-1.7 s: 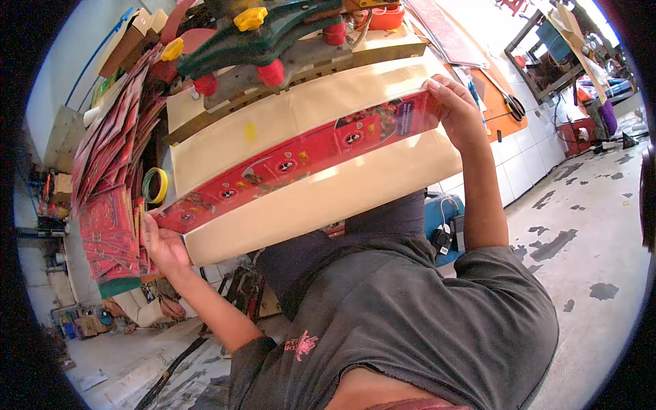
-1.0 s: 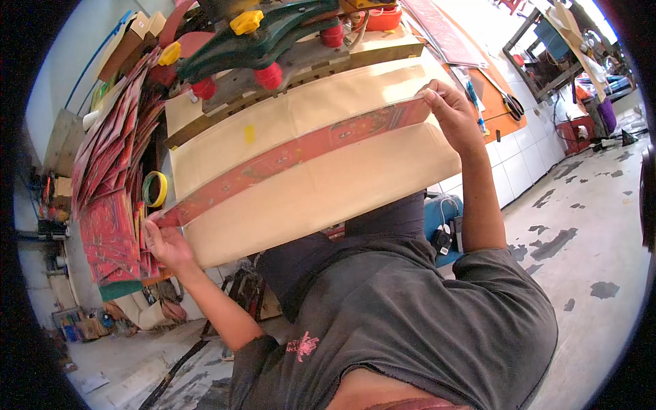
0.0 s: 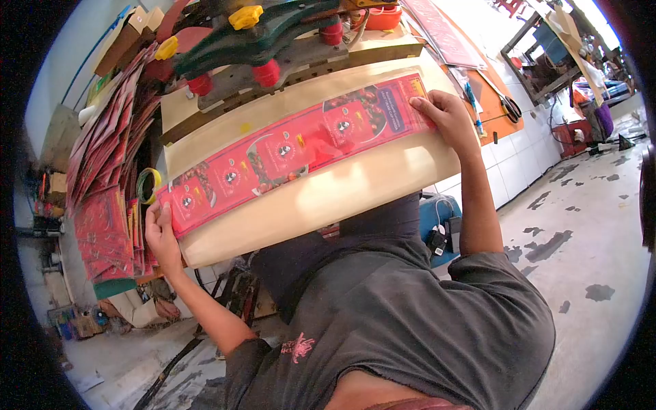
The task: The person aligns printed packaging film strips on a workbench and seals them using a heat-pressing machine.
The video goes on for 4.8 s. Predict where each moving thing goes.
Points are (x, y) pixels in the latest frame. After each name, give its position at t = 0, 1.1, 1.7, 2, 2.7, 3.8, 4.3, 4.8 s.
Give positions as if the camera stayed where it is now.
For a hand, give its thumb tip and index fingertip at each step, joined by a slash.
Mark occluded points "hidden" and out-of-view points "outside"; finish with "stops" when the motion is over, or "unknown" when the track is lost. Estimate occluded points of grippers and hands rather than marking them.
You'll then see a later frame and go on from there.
red printed packaging strip: (295, 147) (300, 110) (296, 112) (288, 114) (279, 118) (296, 111) stops
left hand: (165, 205)/(164, 199) (182, 155)/(179, 153) stops
right hand: (415, 102)/(421, 112) (409, 75)/(408, 74) stops

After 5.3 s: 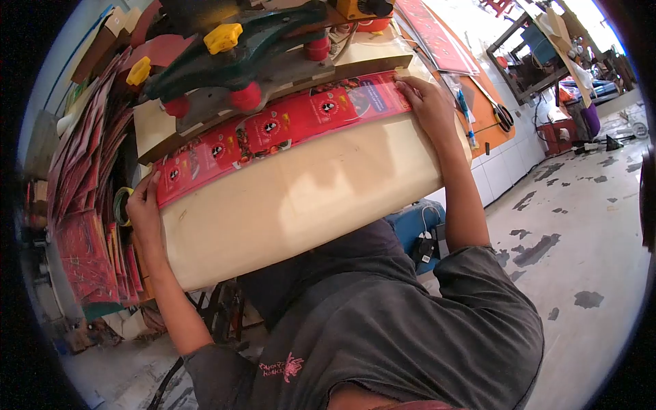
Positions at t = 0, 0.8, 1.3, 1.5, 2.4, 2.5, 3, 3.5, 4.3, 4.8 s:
red printed packaging strip: (278, 126) (276, 126) (264, 135) (262, 135) (268, 129) (268, 130) (271, 129) stops
left hand: (155, 176)/(154, 170) (155, 176)/(153, 169) (157, 185)/(155, 182) (169, 198)/(158, 185) (171, 205)/(160, 185) stops
right hand: (400, 84)/(401, 81) (400, 84)/(401, 79) (401, 85)/(399, 78) (401, 86)/(399, 78) (410, 102)/(406, 93) stops

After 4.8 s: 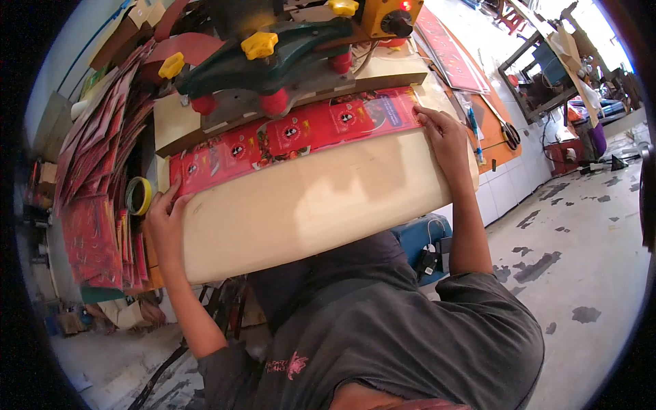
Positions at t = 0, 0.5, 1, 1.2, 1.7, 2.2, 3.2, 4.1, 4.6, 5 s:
red printed packaging strip: (295, 132) (298, 130) (298, 130) (297, 130) (296, 130) (291, 133) (316, 196) (310, 276) (308, 280) (304, 276)
left hand: (186, 197)/(175, 178) (187, 196)/(176, 183) (177, 177)/(173, 169) (178, 171)/(173, 167) (177, 170)/(173, 166) (177, 172)/(172, 165) (162, 261)/(151, 249) (327, 184)/(333, 170) (329, 186)/(325, 175) (279, 156)/(270, 157)
right hand: (423, 117)/(420, 108) (424, 117)/(422, 108) (418, 103)/(417, 97) (414, 100)/(413, 95) (413, 99)/(414, 97) (413, 100)/(415, 95) (444, 134)/(429, 135) (373, 209)/(363, 205) (363, 213)/(359, 208) (362, 214)/(362, 212)

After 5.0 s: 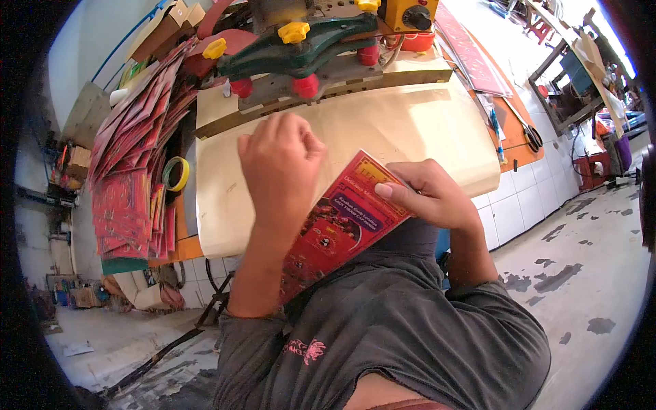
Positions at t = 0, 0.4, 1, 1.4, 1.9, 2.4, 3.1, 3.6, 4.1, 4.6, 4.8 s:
red printed packaging strip: (323, 244) (357, 213) (455, 158) (499, 196) (464, 149) (426, 134) (365, 148) (352, 139) (312, 172) (284, 196) (282, 190)
thin clear plastic offcut: hidden (223, 212) (156, 226) hidden hidden hidden hidden hidden hidden hidden hidden
left hand: (310, 136)/(302, 135) (202, 164)/(203, 161) (104, 253)/(104, 256) (95, 276)/(98, 277) (92, 324)/(87, 309) (179, 240)/(191, 221) (185, 215)/(189, 204) (207, 176)/(199, 168) (165, 207)/(167, 197) (160, 233)/(161, 221) (159, 233)/(160, 221)
right hand: (380, 187)/(381, 191) (463, 141)/(459, 159) (564, 131)/(555, 117) (582, 141)/(574, 132) (574, 135)/(566, 123) (562, 121)/(554, 112) (490, 114)/(479, 103) (456, 124)/(461, 112) (448, 149)/(440, 137) (440, 118)/(431, 114) (460, 112)/(443, 118)

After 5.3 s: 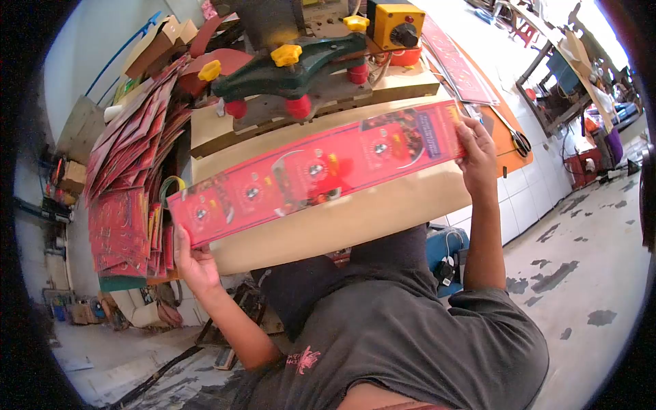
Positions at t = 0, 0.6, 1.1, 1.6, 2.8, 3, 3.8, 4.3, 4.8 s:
red printed packaging strip: (318, 170) (275, 207) (68, 183) (133, 104) stops
red printed packaging strip: (459, 64) (459, 64) (459, 64) (459, 64) (447, 51) (449, 51) (444, 47) (447, 45) (512, 58)
left hand: (179, 232)/(178, 218) (206, 257)/(201, 241) (68, 183)/(69, 179) (138, 128)/(139, 123) (121, 161)/(117, 149) (132, 186)/(126, 165) (235, 231)/(239, 212) (285, 233)/(290, 221) (284, 230)/(290, 218)
right hand: (461, 125)/(454, 121) (442, 161)/(429, 150) (384, 187)/(377, 186) (386, 193)/(377, 192) (465, 91)/(488, 91) (471, 88)/(487, 95) (452, 82)/(479, 86) (462, 71)/(477, 84) (548, 105)/(546, 116)

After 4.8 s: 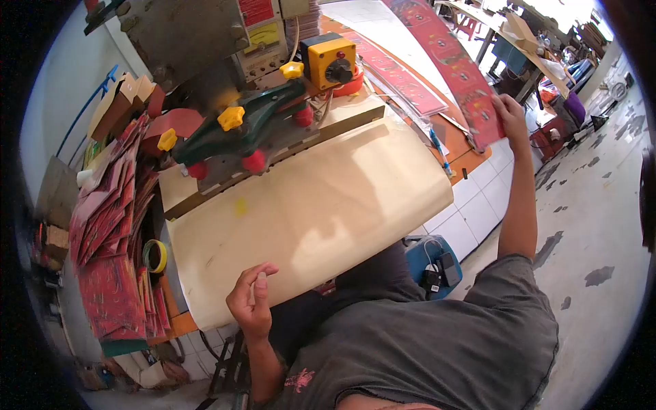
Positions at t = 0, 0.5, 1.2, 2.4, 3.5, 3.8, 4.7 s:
red printed packaging strip: (451, 61) (437, 93) (318, 221) (289, 198) (279, 207) (284, 205) (287, 208)
left hand: (263, 278)/(266, 266) (262, 284)/(277, 226) (193, 299)/(192, 288) (187, 290)/(175, 273) (180, 294)/(187, 293) (177, 298)/(183, 295) (179, 286)/(185, 289)
right hand: (495, 97)/(495, 108) (528, 174)/(524, 177) (465, 128)/(433, 122) (417, 147)/(409, 141) (416, 156)/(409, 151) (417, 159)/(408, 154) (422, 154)/(414, 150)

